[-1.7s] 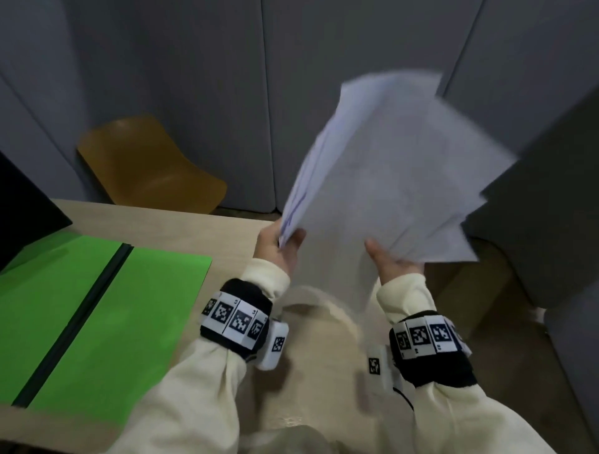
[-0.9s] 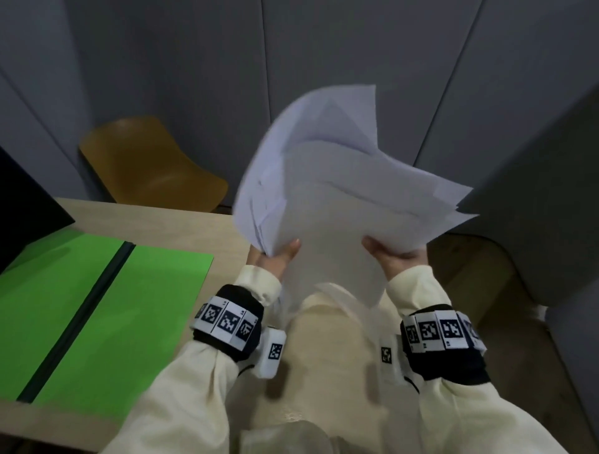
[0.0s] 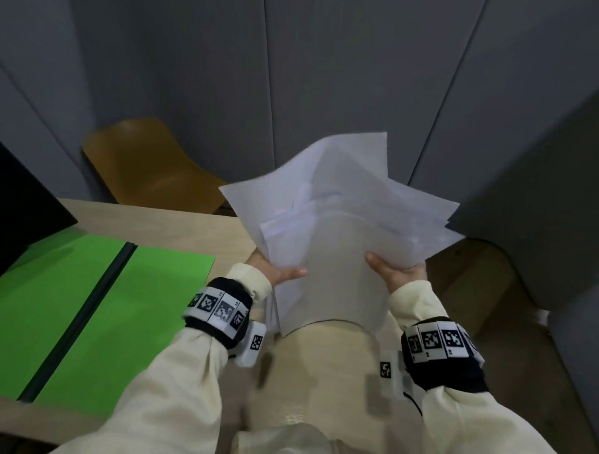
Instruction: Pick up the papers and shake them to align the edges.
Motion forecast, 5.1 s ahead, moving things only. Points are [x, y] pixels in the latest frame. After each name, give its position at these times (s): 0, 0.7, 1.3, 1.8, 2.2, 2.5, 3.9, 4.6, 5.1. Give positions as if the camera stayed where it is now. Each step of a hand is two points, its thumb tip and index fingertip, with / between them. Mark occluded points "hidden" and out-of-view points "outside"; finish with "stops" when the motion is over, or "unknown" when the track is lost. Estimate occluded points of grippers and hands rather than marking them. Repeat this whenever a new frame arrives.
stack of white papers: [335, 234] [336, 243] [339, 250] [346, 266] [353, 258] [334, 269] [342, 255] [338, 266] [336, 246]
left hand: [311, 271]/[277, 248] [310, 245]/[290, 218] [270, 183]/[274, 201] [300, 196]/[288, 206] [298, 207]/[286, 196] [310, 258]/[294, 242] [312, 232]/[298, 228] [269, 213]/[279, 222] [304, 207]/[289, 214]
right hand: [368, 253]/[387, 238] [374, 259]/[392, 235] [366, 266]/[395, 242] [366, 279]/[385, 254] [388, 252]/[396, 249] [371, 255]/[379, 253] [371, 240]/[376, 246] [400, 223]/[385, 232] [374, 229]/[383, 232]

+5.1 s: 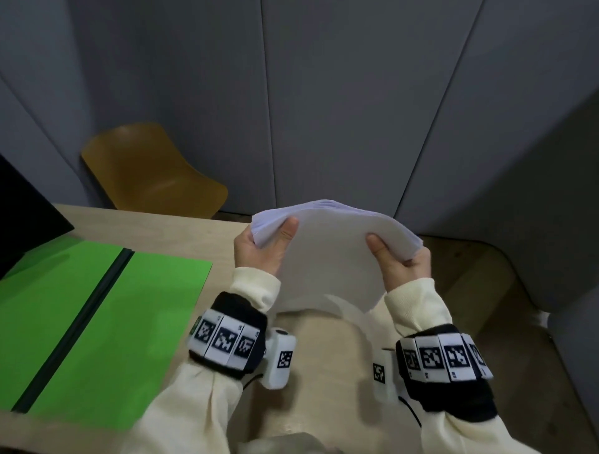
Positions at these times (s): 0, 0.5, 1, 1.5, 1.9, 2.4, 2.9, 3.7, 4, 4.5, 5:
stack of white papers: [332, 253] [317, 286] [294, 289] [309, 239] [318, 290] [318, 295] [319, 269] [318, 290] [325, 265] [318, 293] [320, 304]
left hand: [299, 214]/[285, 221] [306, 252]/[299, 236] [229, 243]/[229, 243] [243, 262]/[242, 263] [262, 288]/[258, 273] [254, 264]/[248, 263] [263, 257]/[251, 258] [274, 281]/[254, 278] [270, 265]/[256, 262] [260, 293]/[257, 287] [256, 292]/[259, 283]
right hand: [370, 235]/[378, 239] [336, 259]/[341, 268] [392, 290]/[394, 273] [373, 276]/[374, 284] [378, 278]/[384, 281] [397, 264]/[399, 262] [380, 273]/[393, 274] [367, 292]/[380, 277] [381, 275]/[389, 273] [369, 292]/[379, 289] [380, 290]/[373, 286]

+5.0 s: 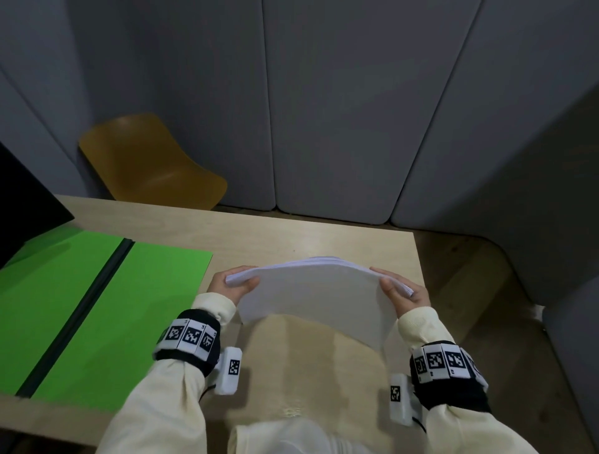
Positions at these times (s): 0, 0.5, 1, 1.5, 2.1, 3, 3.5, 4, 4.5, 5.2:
stack of white papers: [320, 292] [326, 288] [326, 277] [336, 241] [337, 270] [341, 266] [337, 262] [332, 268] [323, 278] [316, 272]
left hand: [257, 280]/[260, 271] [272, 266]/[275, 259] [288, 240]/[295, 243] [284, 242]/[290, 238] [281, 209]/[284, 236] [314, 245]/[310, 226] [302, 248]/[296, 231] [303, 257]/[293, 245] [285, 254]/[285, 257] [234, 244]/[231, 238]
right hand: [380, 277]/[373, 274] [373, 272]/[373, 266] [399, 259]/[398, 258] [382, 235]/[381, 240] [399, 226]/[379, 237] [368, 244]/[381, 235] [368, 242]/[379, 235] [358, 255]/[370, 250] [370, 253]/[374, 246] [395, 251]/[390, 258]

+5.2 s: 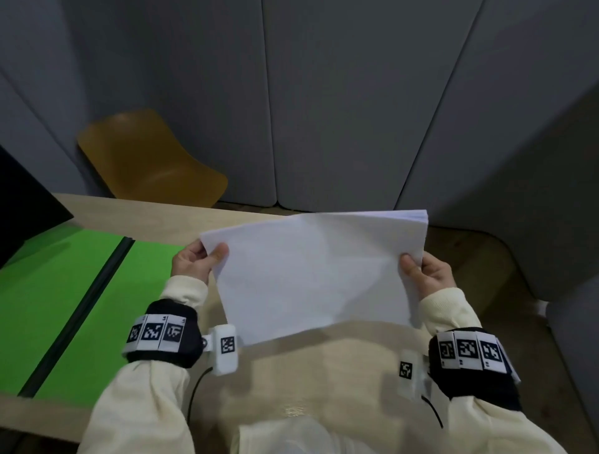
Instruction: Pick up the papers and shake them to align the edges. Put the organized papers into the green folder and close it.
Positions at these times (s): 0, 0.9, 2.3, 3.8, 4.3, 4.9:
stack of white papers: [318, 271] [324, 278] [334, 278] [331, 280] [286, 313] [211, 319]
left hand: [234, 244]/[231, 237] [263, 283]/[235, 279] [304, 262]/[297, 253] [286, 296]/[278, 295] [208, 328]/[212, 332] [76, 334]/[69, 324]
right hand: [399, 250]/[394, 257] [386, 277]/[388, 267] [365, 265]/[370, 263] [346, 301]/[359, 299] [306, 318]/[319, 313] [224, 325]/[249, 325]

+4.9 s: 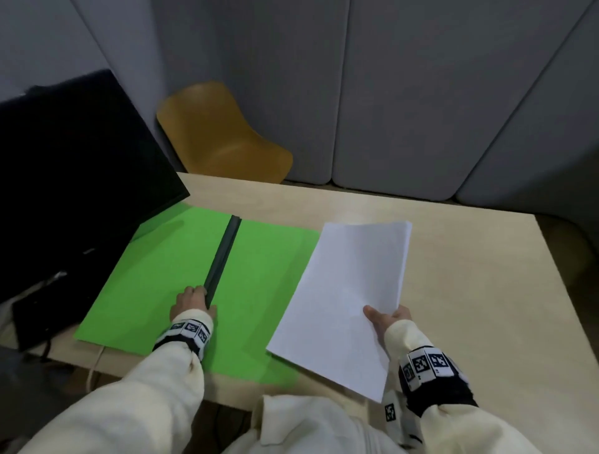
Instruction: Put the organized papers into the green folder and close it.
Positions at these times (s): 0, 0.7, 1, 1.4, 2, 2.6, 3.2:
stack of white papers: [344, 301] [366, 297] [395, 298] [386, 292] [384, 297] [387, 298] [390, 295]
green folder with black spine: [212, 286] [306, 283] [341, 289] [339, 290] [337, 291] [339, 291] [336, 282]
left hand: [213, 308]/[204, 298] [289, 290]/[303, 290] [330, 302]/[340, 299] [274, 292]/[239, 281] [267, 300]/[226, 291] [268, 289]/[227, 280] [294, 250]/[283, 241]
right hand: [367, 309]/[385, 309] [387, 301]/[409, 305] [419, 298]/[446, 303] [410, 296]/[433, 298] [410, 302]/[428, 297] [430, 317]/[436, 297] [405, 269]/[418, 259]

